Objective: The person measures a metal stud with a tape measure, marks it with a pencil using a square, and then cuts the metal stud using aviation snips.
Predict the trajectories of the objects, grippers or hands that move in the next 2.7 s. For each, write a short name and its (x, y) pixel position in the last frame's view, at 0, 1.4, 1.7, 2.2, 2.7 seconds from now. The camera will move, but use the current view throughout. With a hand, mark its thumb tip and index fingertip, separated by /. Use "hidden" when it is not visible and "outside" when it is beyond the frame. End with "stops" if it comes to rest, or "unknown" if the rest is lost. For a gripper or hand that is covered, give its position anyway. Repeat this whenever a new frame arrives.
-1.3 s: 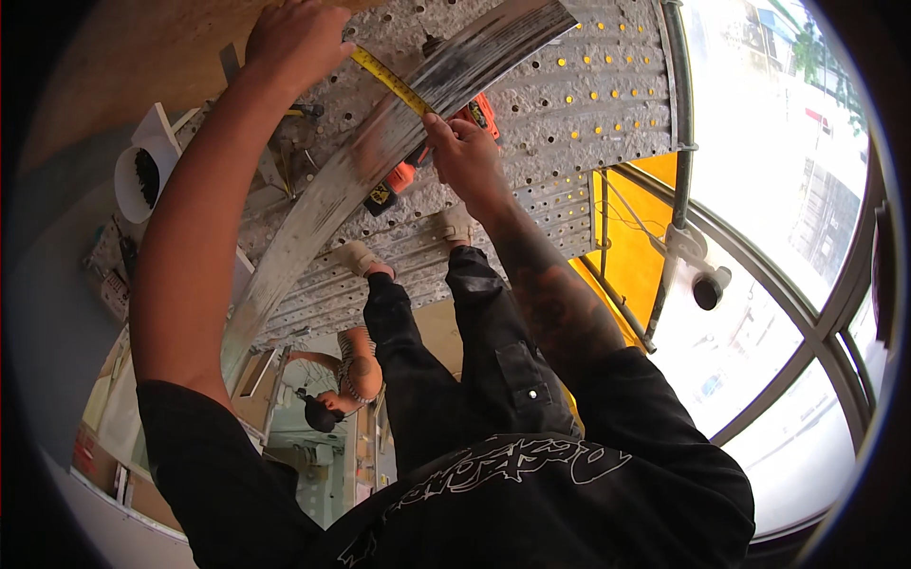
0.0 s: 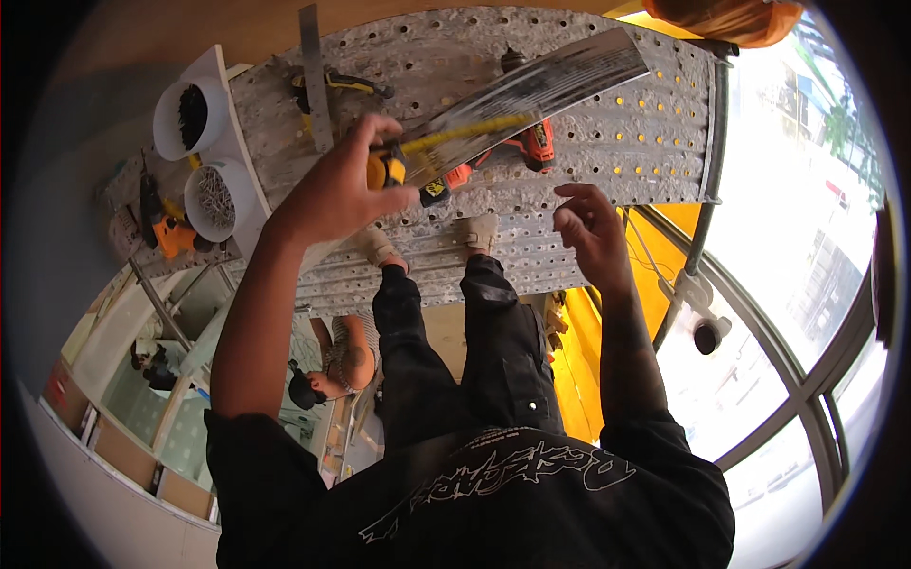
yellow and black tape measure: (384, 168) (277, 157) (274, 162) (269, 169) (264, 177)
yellow-handled aviation snips: (322, 88) (343, 78) (341, 65) outside (567, 304)
left hand: (408, 192)/(395, 131) (302, 144)/(296, 118) (293, 148)/(284, 136) (295, 156)/(268, 136) (363, 199)/(394, 198)
right hand: (552, 211)/(556, 193) (383, 76)/(391, 61) (369, 86)/(389, 73) (515, 63)/(529, 56) (604, 344)/(611, 337)

